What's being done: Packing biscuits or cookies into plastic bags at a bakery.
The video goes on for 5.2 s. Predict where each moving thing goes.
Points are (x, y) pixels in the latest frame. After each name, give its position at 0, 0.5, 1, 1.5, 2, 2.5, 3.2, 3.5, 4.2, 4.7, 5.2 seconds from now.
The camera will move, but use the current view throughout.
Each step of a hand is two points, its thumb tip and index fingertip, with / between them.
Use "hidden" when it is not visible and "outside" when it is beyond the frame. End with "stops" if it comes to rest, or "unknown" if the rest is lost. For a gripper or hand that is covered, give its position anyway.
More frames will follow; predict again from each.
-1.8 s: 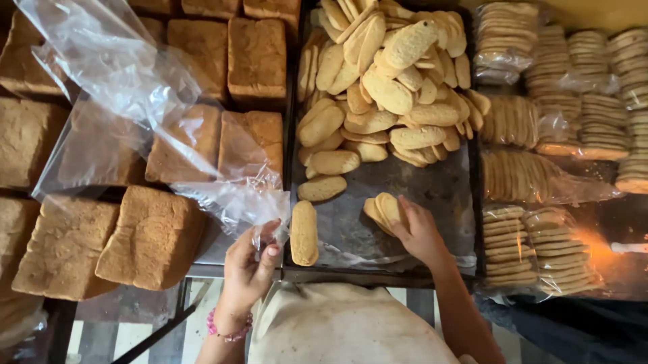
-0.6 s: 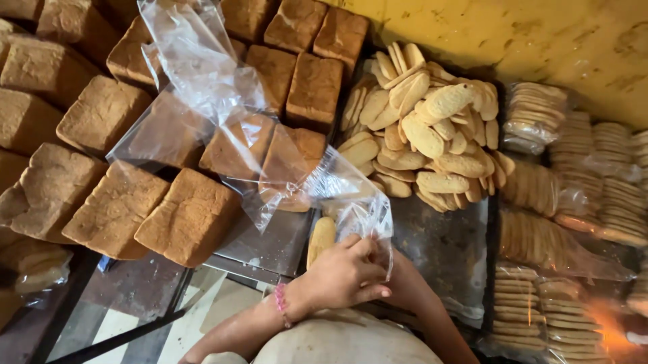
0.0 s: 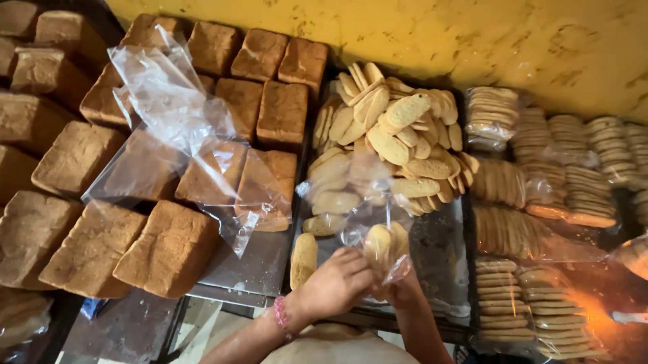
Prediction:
clear plastic bag: (373, 217) (396, 248) (404, 254) (403, 265) (366, 278) (255, 312) (248, 318) (274, 315) (291, 307) (306, 275) (324, 276)
small stack of oval biscuits: (386, 246) (398, 240) (407, 215) (394, 234) (331, 250) (199, 305) (206, 301) (232, 294) (253, 283) (264, 271) (292, 275)
small stack of oval biscuits: (304, 260) (304, 260) (304, 260) (304, 260) (304, 260) (304, 260) (310, 255) (362, 251) (350, 243) (384, 282) (361, 278)
left hand: (368, 292)/(376, 280) (377, 329)/(391, 314) (384, 346)/(397, 346) (395, 255)/(395, 204) (349, 273)/(350, 249) (185, 324)/(209, 278) (176, 305)/(212, 276) (208, 291)/(237, 275) (232, 286)/(260, 272) (254, 266)/(268, 255) (291, 267)/(298, 254)
right hand: (382, 263)/(381, 234) (397, 238)/(392, 226) (409, 214)/(413, 206) (368, 254)/(402, 229) (352, 267)/(343, 243) (352, 259)/(343, 253) (321, 264)/(336, 240) (377, 262)/(383, 233) (363, 270)/(354, 227) (398, 322)/(390, 263) (375, 313)/(364, 264)

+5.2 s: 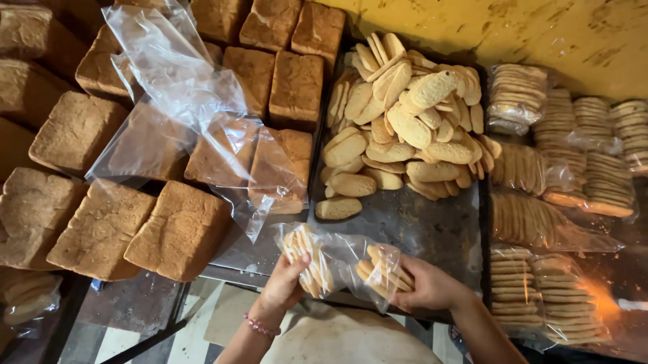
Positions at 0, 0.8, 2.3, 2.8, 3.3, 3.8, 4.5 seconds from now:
clear plastic bag: (339, 263) (351, 258) (377, 257) (385, 256) (382, 245) (381, 245) (385, 254)
small stack of oval biscuits: (307, 261) (328, 256) hidden hidden hidden hidden hidden
small stack of oval biscuits: (384, 271) (370, 257) hidden hidden hidden hidden hidden
left hand: (306, 254)/(312, 239) (340, 269)/(335, 245) (377, 274)/(385, 247) (386, 275)/(389, 232) (378, 265)/(383, 220) (372, 263)/(378, 220) (386, 269)/(393, 232)
right hand: (392, 302)/(380, 251) (364, 282)/(371, 245) (402, 273)/(399, 268) (379, 284)/(383, 268) (382, 275)/(387, 254) (394, 275)/(393, 260) (393, 276)/(399, 270)

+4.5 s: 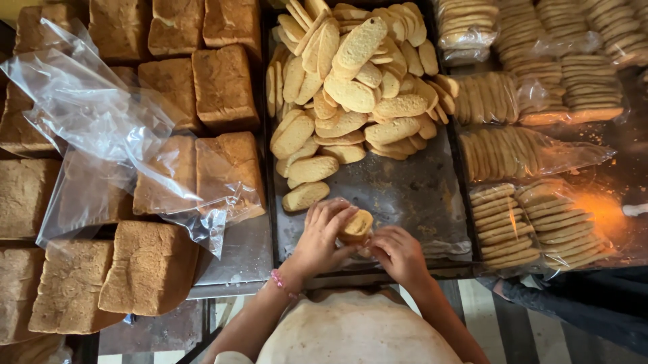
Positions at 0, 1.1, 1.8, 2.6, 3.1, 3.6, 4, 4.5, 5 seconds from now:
clear plastic bag: (354, 231) (363, 237) (361, 236) (370, 243) (384, 242) (380, 248) (381, 289) (349, 284) (342, 273)
oval biscuit: (305, 196) (305, 196) (305, 196) (305, 196) (305, 196) (305, 196) (305, 196) (289, 201) (339, 210)
left hand: (358, 246)/(353, 209) (368, 247)/(377, 224) (360, 259)/(374, 234) (361, 271)/(372, 250) (349, 263)/(334, 249) (353, 271)/(344, 257) (352, 301)/(352, 288) (333, 305)/(329, 299) (319, 293)/(316, 289)
right hand: (370, 248)/(373, 242) (380, 250)/(383, 247) (385, 252)/(389, 250) (394, 255)/(400, 254) (434, 246)/(443, 246) (408, 263)/(434, 245) (450, 307)/(435, 290) (300, 217)/(282, 197) (328, 196)/(320, 190)

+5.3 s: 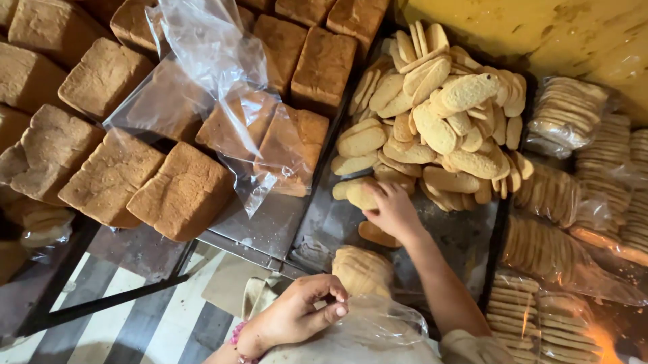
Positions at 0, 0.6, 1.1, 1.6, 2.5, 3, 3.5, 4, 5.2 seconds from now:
clear plastic bag: (375, 303) (373, 303) (347, 270) (325, 262) (325, 260) (327, 260) (355, 275) (369, 282) (370, 273)
oval biscuit: (362, 195) (377, 231) (377, 231) (377, 231) (377, 231) (377, 231) hidden hidden hidden
left hand: (346, 310)/(342, 304) (339, 305)/(334, 298) (316, 276)/(315, 270) (297, 267)/(303, 255) (298, 262)/(303, 252) (298, 263)/(301, 254) (319, 284)/(320, 269) (325, 294)/(322, 280) (330, 287)/(327, 271)
right hand: (367, 209)/(366, 183) (356, 201)/(354, 186) (354, 217)/(357, 196) (364, 174)/(358, 144) (386, 193)/(397, 178) (410, 202)/(411, 190) (373, 181)/(367, 167) (372, 187)/(380, 159) (395, 191)/(409, 164)

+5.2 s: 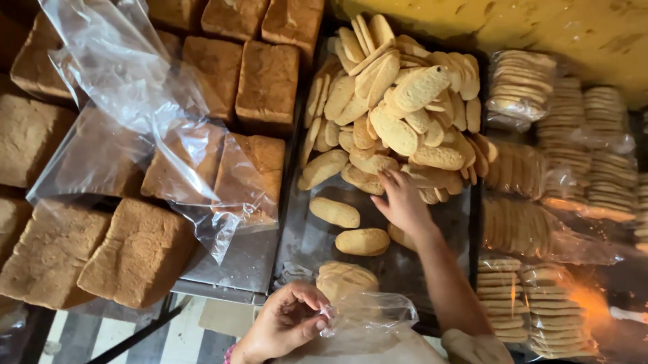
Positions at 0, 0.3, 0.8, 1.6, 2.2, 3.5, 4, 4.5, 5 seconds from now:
clear plastic bag: (359, 301) (360, 301) (363, 305) (366, 304) (365, 309) (371, 248) (366, 252) (354, 272) (346, 279)
small stack of oval biscuits: (361, 242) (361, 242) (361, 242) (361, 242) (361, 242) (424, 222) (469, 216) (412, 242) (397, 280)
left hand: (321, 325)/(315, 309) (318, 324)/(312, 309) (324, 325)/(319, 310) (325, 323)/(321, 309) (324, 326)/(319, 312) (373, 196)/(366, 189) (380, 192)/(371, 184) (380, 210)/(375, 202) (375, 229)/(375, 217)
right hand: (371, 198)/(381, 169) (369, 189)/(379, 163) (373, 197)/(373, 177) (367, 222)/(370, 206) (377, 235)/(389, 204) (431, 234)/(434, 216) (460, 234)/(459, 217) (415, 255)/(434, 221) (403, 301)/(405, 265)

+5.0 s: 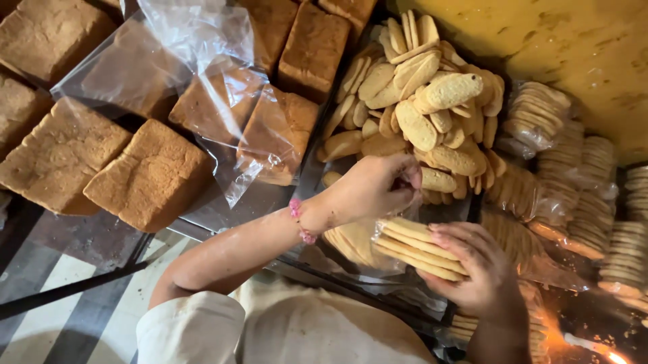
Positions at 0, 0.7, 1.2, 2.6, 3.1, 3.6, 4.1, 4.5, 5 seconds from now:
clear plastic bag: (373, 238) (369, 239) (377, 246) (380, 255) (396, 256) (394, 278) (444, 270) (437, 267) (475, 312)
small stack of oval biscuits: (420, 249) (379, 242) (357, 239) hidden hidden hidden hidden hidden hidden
left hand: (413, 195)/(416, 184) (413, 215)/(413, 207) (340, 269)/(350, 210) (361, 262)/(391, 236) (376, 281)/(407, 263) (378, 281)/(403, 276) (392, 246)/(413, 221) (402, 290)/(421, 244) (461, 297)/(491, 311)
right hand: (419, 271)/(435, 234) (397, 253)/(380, 234) (371, 264)/(369, 260) (390, 262)/(395, 241) (426, 277)/(436, 247) (363, 276)/(373, 235) (485, 295)/(457, 267) (499, 293)/(477, 292) (512, 314)/(503, 297)

